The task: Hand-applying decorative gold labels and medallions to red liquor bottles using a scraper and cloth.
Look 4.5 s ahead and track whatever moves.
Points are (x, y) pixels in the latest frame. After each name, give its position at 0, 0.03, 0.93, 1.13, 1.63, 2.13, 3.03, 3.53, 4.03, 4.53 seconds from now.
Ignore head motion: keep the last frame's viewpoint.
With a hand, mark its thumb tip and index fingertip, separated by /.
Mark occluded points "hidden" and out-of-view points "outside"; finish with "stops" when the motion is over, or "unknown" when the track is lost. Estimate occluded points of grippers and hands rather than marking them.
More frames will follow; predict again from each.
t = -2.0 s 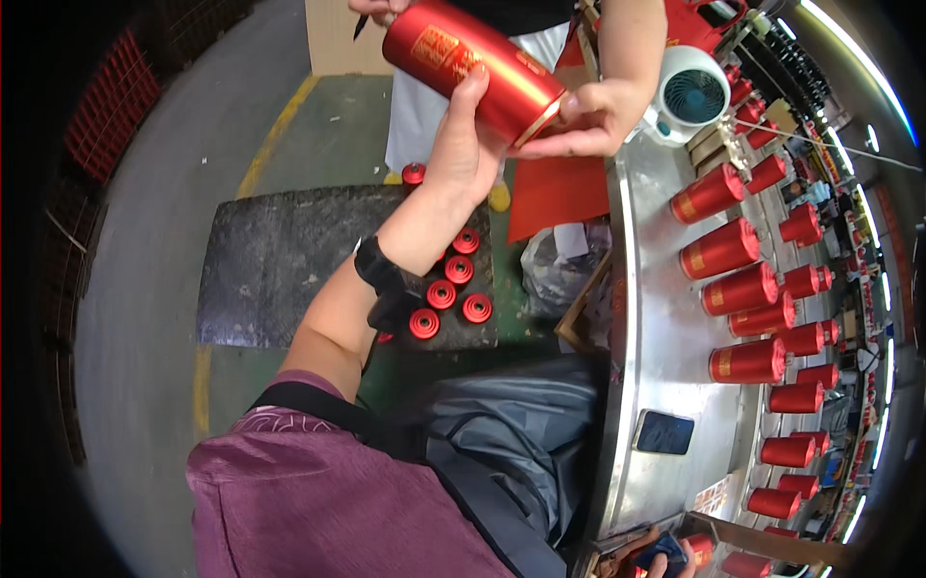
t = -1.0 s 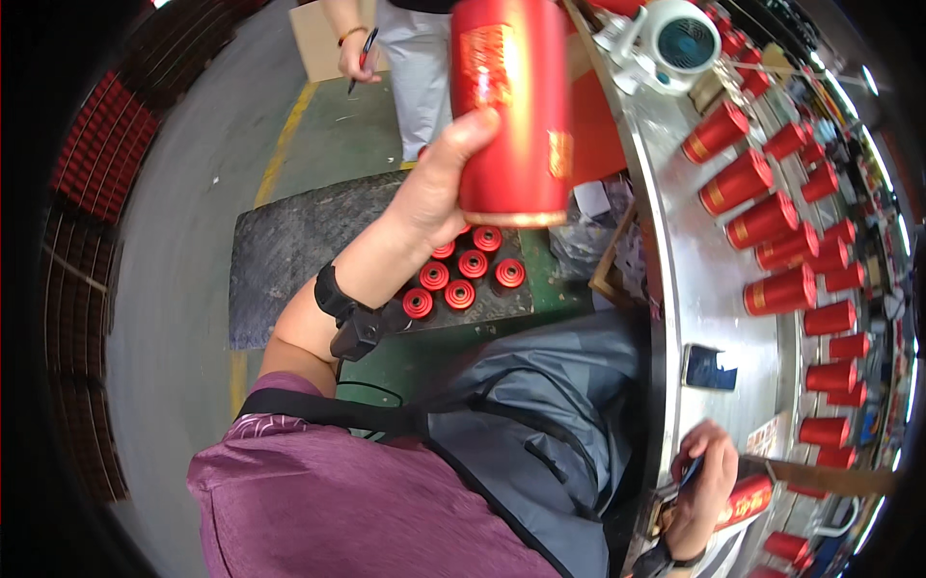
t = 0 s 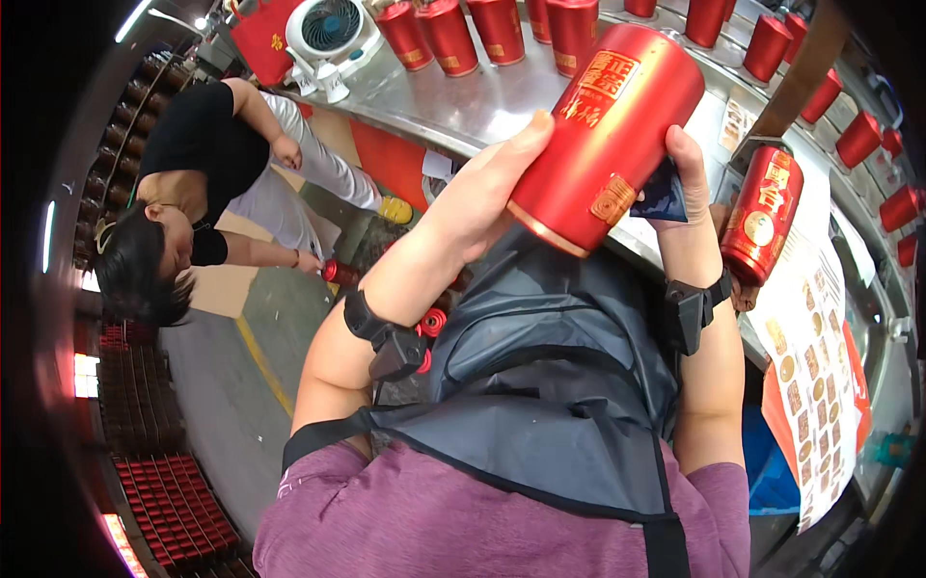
red liquor bottle: (608, 137) (613, 130) (648, 107) (623, 104) (602, 119) (588, 122) (556, 125) (536, 129) (545, 112) (565, 115)
dark blue scraper: (660, 195) (663, 191) (695, 191) (678, 175) (667, 184) (661, 180) (633, 171) (613, 175) (613, 168) (628, 175)
left hand: (538, 117)/(587, 139) (534, 112)/(582, 134) (541, 212)/(527, 187) (525, 205)/(523, 194) (529, 238)/(534, 229) (521, 271)/(539, 272) (505, 276)/(524, 288) (509, 289)/(535, 302) (479, 234)/(484, 232) (487, 257)/(515, 252)
right hand: (666, 122)/(619, 116) (675, 116)/(629, 109) (739, 111)/(664, 71) (708, 77)/(640, 54) (674, 87)/(599, 77) (662, 81)/(581, 68) (611, 76)/(548, 73) (573, 82)/(522, 72) (590, 65)/(542, 58) (611, 71)/(564, 51)

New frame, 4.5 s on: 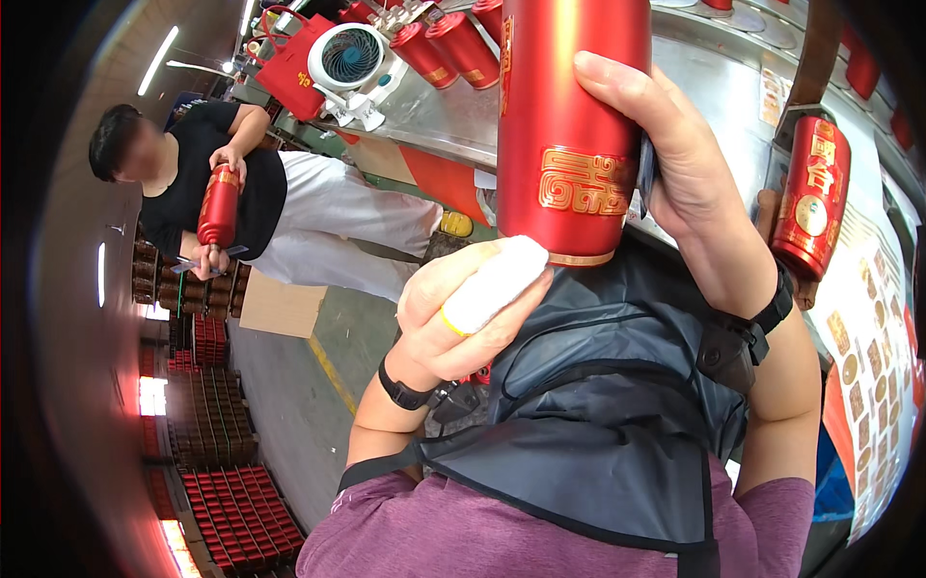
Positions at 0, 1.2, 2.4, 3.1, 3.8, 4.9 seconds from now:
red liquor bottle: (573, 118) (562, 120) (494, 111) (662, 116) (756, 179) (678, 145)
red liquor bottle: (218, 207) (218, 207) (218, 207) (211, 294) (404, 168) (516, 83)
dark blue scraper: (645, 176) (687, 191) (552, 169) (716, 197) (775, 289) (725, 218)
left hand: (521, 276)/(542, 273) (507, 300)/(506, 277) (331, 279)/(314, 272) (237, 278)/(253, 257) (450, 173)/(428, 144) (544, 185)/(539, 157)
right hand: (594, 63)/(553, 50) (676, 131)/(588, 58) (490, 100)/(493, 97) (681, 123)/(660, 129) (777, 228)/(772, 190) (715, 128)/(691, 143)

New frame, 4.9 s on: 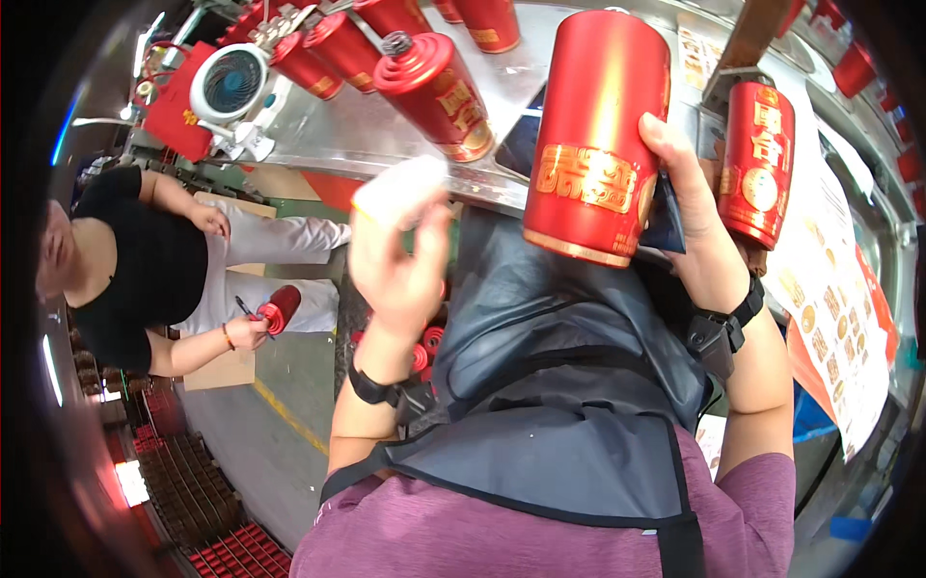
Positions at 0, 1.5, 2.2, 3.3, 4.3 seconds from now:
red liquor bottle: (599, 137) (499, 116) (512, 131) (512, 120) (631, 79)
red liquor bottle: (279, 308) (279, 308) (279, 308) (279, 308) (203, 352)
dark blue scraper: (663, 214) (599, 203) (632, 205) (610, 218) (709, 170)
left hand: (445, 207)/(433, 179) (468, 305)/(491, 286) (451, 285)/(435, 294) (447, 259)/(444, 250) (182, 403)/(196, 381)
right hand: (645, 114)/(612, 131) (517, 96)/(476, 96) (640, 42)/(495, 91) (571, 94)/(510, 98) (692, 97)/(657, 83)

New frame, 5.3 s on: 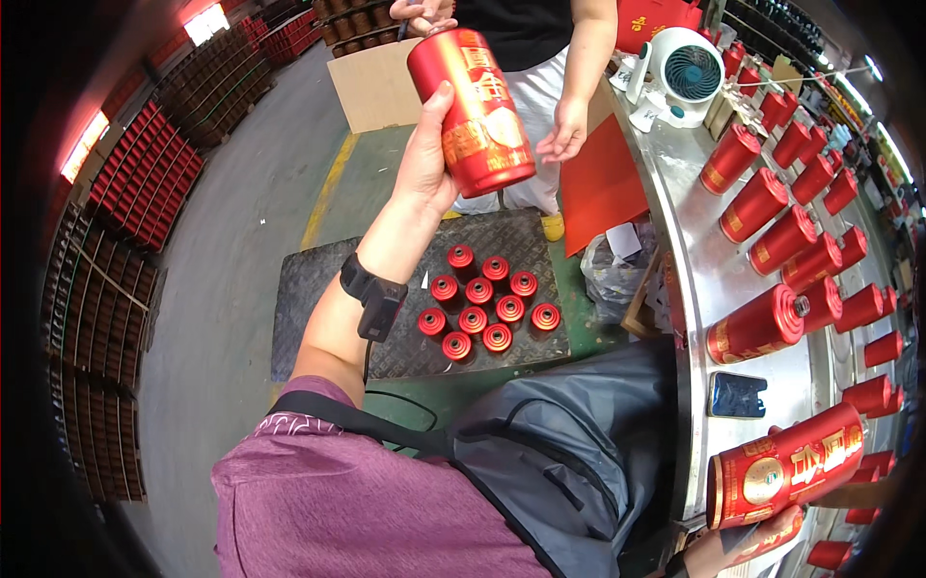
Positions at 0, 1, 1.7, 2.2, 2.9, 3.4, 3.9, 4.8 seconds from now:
red liquor bottle: (786, 467) outside outside (722, 573) (713, 468) (728, 456) (750, 451) (777, 483)
red liquor bottle: (472, 113) (783, 467) (795, 452) (792, 447) (792, 447) (792, 447) (792, 447) hidden
dark blue scraper: (738, 536) outside outside outside (684, 519) (700, 510) (716, 506) hidden
left hand: (447, 83)/(481, 83) (758, 491)/(797, 416) (764, 481)/(806, 418) (761, 453)/(790, 400) (617, 474)/(639, 488) (627, 463)/(649, 484) (655, 459)/(676, 482) (686, 490)/(706, 491)
right hand: (790, 491)/(793, 413) outside outside outside/(730, 567) (733, 474)/(715, 456) (749, 467)/(733, 437) (766, 466)/(747, 442) unknown

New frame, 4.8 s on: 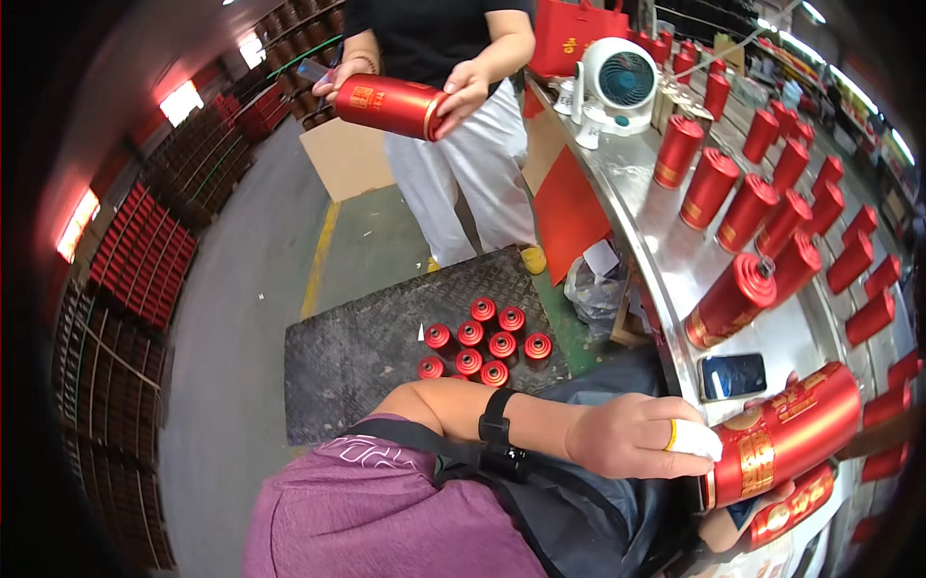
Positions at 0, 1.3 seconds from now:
red liquor bottle: (778, 436) (752, 389)
left hand: (679, 466)/(700, 462) (613, 457)/(635, 449)

